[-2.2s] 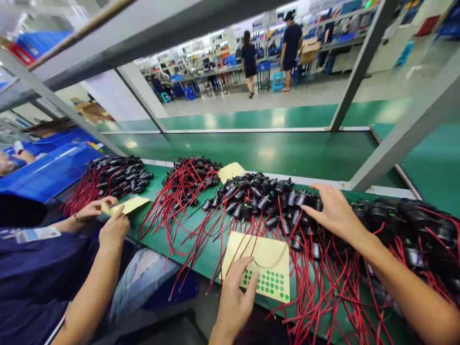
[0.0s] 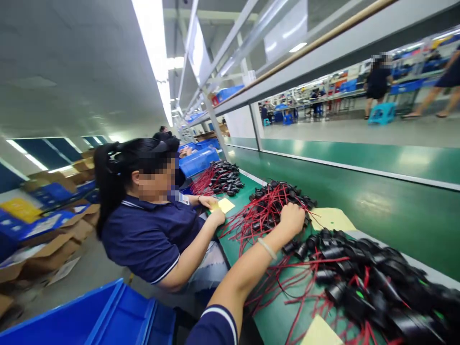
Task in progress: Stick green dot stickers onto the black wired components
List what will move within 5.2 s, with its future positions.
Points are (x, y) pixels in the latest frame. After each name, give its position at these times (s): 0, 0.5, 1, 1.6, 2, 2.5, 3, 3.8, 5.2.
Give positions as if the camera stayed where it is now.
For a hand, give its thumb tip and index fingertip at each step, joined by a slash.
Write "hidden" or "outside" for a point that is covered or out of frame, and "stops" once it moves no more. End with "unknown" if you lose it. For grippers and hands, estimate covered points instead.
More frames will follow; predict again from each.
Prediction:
black component with red wires: hidden (296, 220) (290, 316) outside outside outside outside outside hidden
left hand: (300, 217)/(298, 216) (302, 228)/(297, 223) (286, 341)/(285, 298) outside outside outside outside outside unknown

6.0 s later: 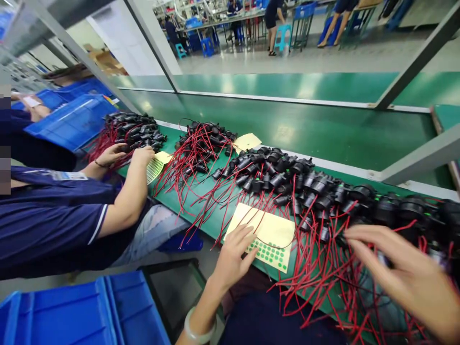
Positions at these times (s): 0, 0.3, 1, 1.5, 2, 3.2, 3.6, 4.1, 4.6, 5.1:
black component with red wires: hidden hidden hidden hidden hidden hidden hidden (203, 170) (200, 187) (239, 244)
left hand: (255, 248)/(258, 236) (253, 250)/(252, 233) (254, 251)/(252, 233) (256, 253)/(251, 234) (256, 253)/(251, 234) (253, 253)/(248, 237) (201, 191)/(202, 184) (201, 174)/(203, 169) (202, 193)/(201, 183) (231, 246)/(236, 234)
right hand: (332, 246)/(326, 239) (273, 251)/(271, 257) (273, 247)/(268, 247) (267, 242)/(269, 248) (272, 248)/(267, 248) (269, 242)/(268, 248) (272, 241)/(272, 251) (276, 228)/(276, 239) (282, 229)/(284, 239) (258, 257)/(251, 266)

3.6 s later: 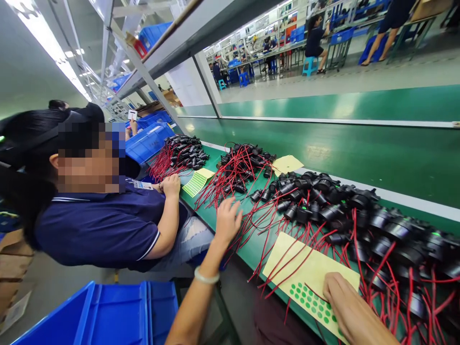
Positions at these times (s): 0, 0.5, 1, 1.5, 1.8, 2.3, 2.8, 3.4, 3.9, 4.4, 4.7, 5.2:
black component with red wires: hidden (241, 188) (243, 208) (307, 295) (293, 300) (305, 303) (309, 314) (307, 314) (312, 322) (313, 335) outside (317, 318)
green dot sticker: hidden (337, 283) (353, 288) hidden hidden hidden hidden hidden outside outside (327, 338) (319, 312)
left hand: (241, 211)/(241, 204) (240, 193)/(241, 187) (245, 215)/(245, 204) (292, 293)/(307, 282) (320, 306)/(302, 290) (317, 324)/(305, 284) (322, 334)/(316, 300) (320, 334)/(316, 300) (321, 341)/(316, 308) outside/(316, 322) outside/(323, 332) (325, 337)/(311, 303)
right hand: (327, 288)/(328, 302) (338, 274)/(337, 289) (357, 283)/(359, 298) (354, 331)/(345, 343) outside outside (348, 344)/(332, 343) outside/(318, 324) outside outside outside outside/(347, 336)

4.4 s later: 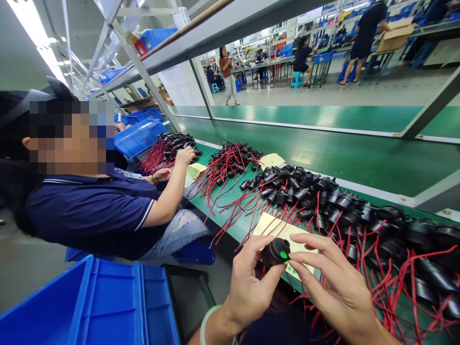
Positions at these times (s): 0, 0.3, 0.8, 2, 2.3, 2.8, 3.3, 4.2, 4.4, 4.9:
black component with red wires: (275, 253) (274, 254) (279, 243) (368, 213) hidden hidden hidden hidden hidden hidden
black component with red wires: hidden hidden hidden hidden hidden hidden hidden hidden (253, 163) (242, 159)
green dot sticker: (284, 255) (282, 249) (280, 240) hidden hidden hidden hidden hidden hidden hidden
left hand: (281, 264)/(277, 242) (280, 263)/(279, 244) (283, 254)/(275, 233) (308, 248)/(304, 237) (278, 247)/(278, 234) (273, 257)/(275, 241) (274, 258)/(274, 241) (252, 179)/(252, 178) (256, 165)/(253, 165) (246, 163)/(244, 157)
right hand: (297, 263)/(288, 258) (291, 262)/(281, 257) (297, 260)/(293, 244) (365, 223)/(362, 202) (369, 218)/(366, 204) (282, 248)/(277, 249) (278, 248)/(274, 250) (280, 248)/(276, 252) (280, 248)/(275, 252) (294, 226)/(291, 231)

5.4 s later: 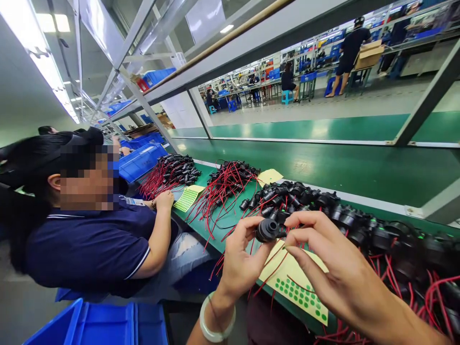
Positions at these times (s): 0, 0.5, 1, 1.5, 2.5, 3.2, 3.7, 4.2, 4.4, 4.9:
black component with red wires: (268, 230) (275, 241) (274, 240) (273, 244) (279, 248) (442, 319) outside hidden hidden hidden
green dot sticker: (291, 253) (286, 251) (279, 248) (280, 252) hidden (432, 289) hidden hidden hidden hidden
left hand: (272, 239)/(267, 224) (278, 253)/(275, 236) (276, 251)/(274, 237) (277, 256)/(274, 242) (288, 265)/(279, 246) (311, 273)/(303, 260) unknown
right hand: (294, 245)/(287, 247) (294, 255)/(284, 248) (298, 254)/(286, 251) (296, 259)/(284, 256) (299, 269)/(290, 258) (429, 341)/(431, 268) outside unknown

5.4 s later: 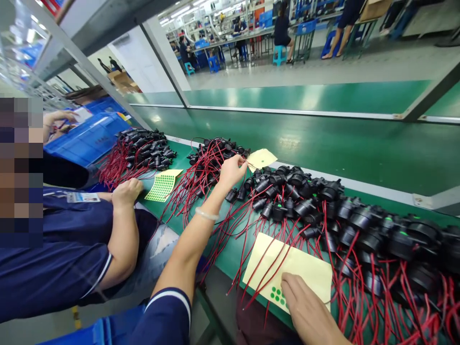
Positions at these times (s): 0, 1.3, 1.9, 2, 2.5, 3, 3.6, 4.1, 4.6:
black component with red wires: hidden (258, 149) (196, 162) (135, 218) outside outside outside outside outside
left hand: (247, 164)/(246, 165) (261, 151)/(258, 151) (225, 178)/(213, 151) (189, 232)/(182, 185) outside outside outside outside outside
right hand: (300, 297)/(279, 289) (317, 307)/(297, 297) (307, 295)/(296, 296) (308, 295)/(296, 297) (326, 319)/(326, 330) outside outside outside outside

